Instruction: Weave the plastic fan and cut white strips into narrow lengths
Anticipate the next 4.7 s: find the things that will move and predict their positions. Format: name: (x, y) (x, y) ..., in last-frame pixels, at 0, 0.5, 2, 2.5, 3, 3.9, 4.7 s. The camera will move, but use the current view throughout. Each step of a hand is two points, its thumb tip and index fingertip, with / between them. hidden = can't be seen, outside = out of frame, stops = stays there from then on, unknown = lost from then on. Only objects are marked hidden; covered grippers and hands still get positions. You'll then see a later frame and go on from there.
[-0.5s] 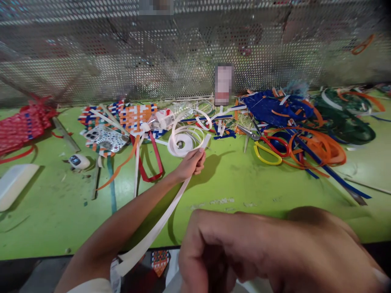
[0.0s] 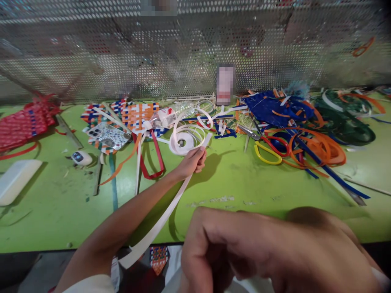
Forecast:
bundle of white plastic strips: (178, 196) (178, 195) (179, 194) (183, 196) (172, 203) (182, 204) (188, 210)
long coiled white plastic strip: (190, 129) (190, 129) (190, 129) (190, 129) (194, 126) (238, 156) (218, 177)
left hand: (207, 146)/(202, 159) (208, 146)/(202, 160) (209, 147)/(202, 159) (204, 144)/(201, 158) (213, 158)/(207, 168) (211, 155)/(213, 162) (207, 148)/(208, 159)

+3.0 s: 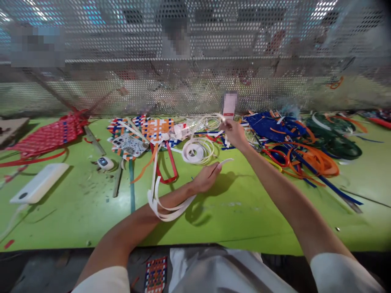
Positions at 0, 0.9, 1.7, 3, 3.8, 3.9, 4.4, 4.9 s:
bundle of white plastic strips: (186, 204) (196, 206) (201, 211) (214, 220) (201, 217) (201, 217) (195, 214) (188, 216)
long coiled white plastic strip: (205, 138) (245, 164) (228, 182) (227, 168) (225, 164) (225, 163) (224, 166) (226, 169)
left hand: (223, 164)/(217, 175) (221, 162)/(221, 170) (218, 156)/(218, 167) (225, 171)/(225, 179) (219, 168)/(217, 176) (218, 167)/(216, 175) (219, 168)/(215, 177) (222, 171)/(223, 179)
right hand: (220, 125)/(220, 128) (230, 160)/(225, 165) (241, 152)/(241, 155) (230, 164)/(229, 165) (230, 162)/(230, 164) (232, 160)/(230, 163) (234, 163)/(228, 162) (234, 164)/(231, 163)

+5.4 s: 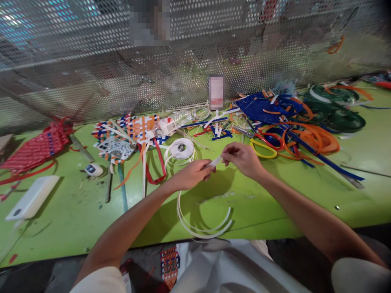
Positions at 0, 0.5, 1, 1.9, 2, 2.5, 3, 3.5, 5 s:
bundle of white plastic strips: (181, 215) (178, 216) (187, 217) (197, 215) (200, 213) (204, 209) (206, 222) (208, 220) (201, 220)
left hand: (216, 166)/(211, 175) (218, 164)/(213, 175) (220, 163)/(215, 172) (217, 155)/(215, 167) (213, 151)/(214, 161) (217, 155)/(215, 168) (218, 157)/(216, 168) (220, 158)/(218, 170) (220, 161)/(216, 174)
right hand: (220, 156)/(223, 155) (223, 152)/(222, 150) (220, 153)/(223, 152) (223, 150)/(224, 153) (221, 151)/(223, 154) (219, 156)/(219, 157) (221, 153)/(223, 154) (220, 153)/(221, 154) (222, 151)/(223, 149)

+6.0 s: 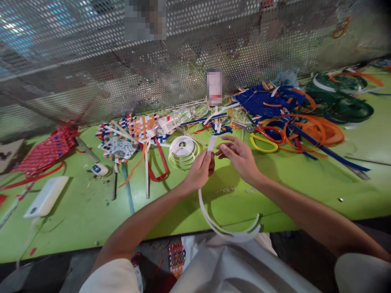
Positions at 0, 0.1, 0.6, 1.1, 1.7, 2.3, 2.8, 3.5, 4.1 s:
bundle of white plastic strips: (204, 212) (203, 205) (187, 159) (184, 148) (179, 145) (177, 140) (148, 131) (130, 132) (138, 125)
long coiled white plastic strip: (211, 146) (198, 150) (181, 148) (183, 157) (194, 144) (195, 155) (191, 152) (195, 145) (198, 137)
left hand: (215, 148)/(212, 160) (203, 133)/(204, 148) (150, 77)/(166, 99) (150, 87)/(166, 104) (141, 92)/(156, 109) (123, 92)/(144, 103) (77, 96)/(98, 104) (44, 105)/(60, 112) (34, 90)/(66, 111)
right hand: (219, 147)/(218, 143) (211, 150)/(207, 156) (179, 138)/(184, 132) (187, 141)/(186, 136) (191, 137)/(199, 141) (184, 151)/(198, 158) (184, 151)/(193, 157) (200, 148)/(207, 155) (207, 140)/(218, 147)

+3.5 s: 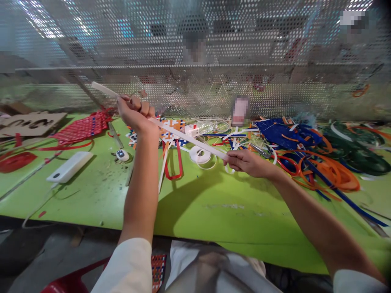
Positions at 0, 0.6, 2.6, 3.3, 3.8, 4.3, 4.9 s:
bundle of white plastic strips: (171, 130) (178, 127) (250, 167) (241, 156) (224, 172) (221, 173) (205, 180)
long coiled white plastic strip: (220, 155) (224, 149) (285, 152) (306, 133) (296, 128) (295, 129) (283, 117)
left hand: (118, 95)/(127, 103) (117, 84)/(130, 103) (252, 158)/(262, 133) (241, 141)/(240, 143) (244, 144)/(244, 144) (244, 148)/(243, 151) (242, 149)/(239, 156)
right hand: (224, 159)/(226, 167) (230, 154)/(237, 163) (235, 156)/(232, 156) (252, 138)/(248, 140) (253, 141)/(249, 141) (251, 144)/(247, 146) (249, 151)/(242, 147)

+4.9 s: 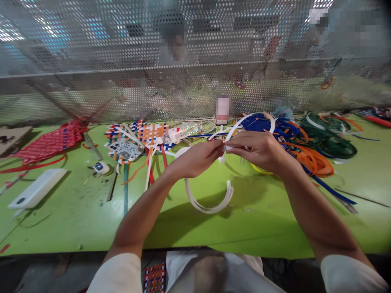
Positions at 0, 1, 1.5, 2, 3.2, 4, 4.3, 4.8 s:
bundle of white plastic strips: (188, 186) (193, 183) (195, 182) (199, 181) (202, 183) stops
long coiled white plastic strip: (257, 115) (216, 48) (208, 52) (222, 76) (239, 96) stops
scissors with red and yellow handles: (260, 166) (257, 155) (271, 146) (249, 163) (241, 167) stops
left hand: (223, 149)/(221, 156) (210, 122)/(209, 131) (210, 121)/(205, 131) (212, 130)/(211, 139) (220, 140)/(217, 148) stops
right hand: (229, 151)/(222, 147) (256, 162)/(261, 156) (264, 146)/(268, 153) (245, 176)/(243, 164) (237, 175)/(237, 171) (238, 175)/(236, 170) (238, 174)/(235, 169) (236, 173)/(241, 176)

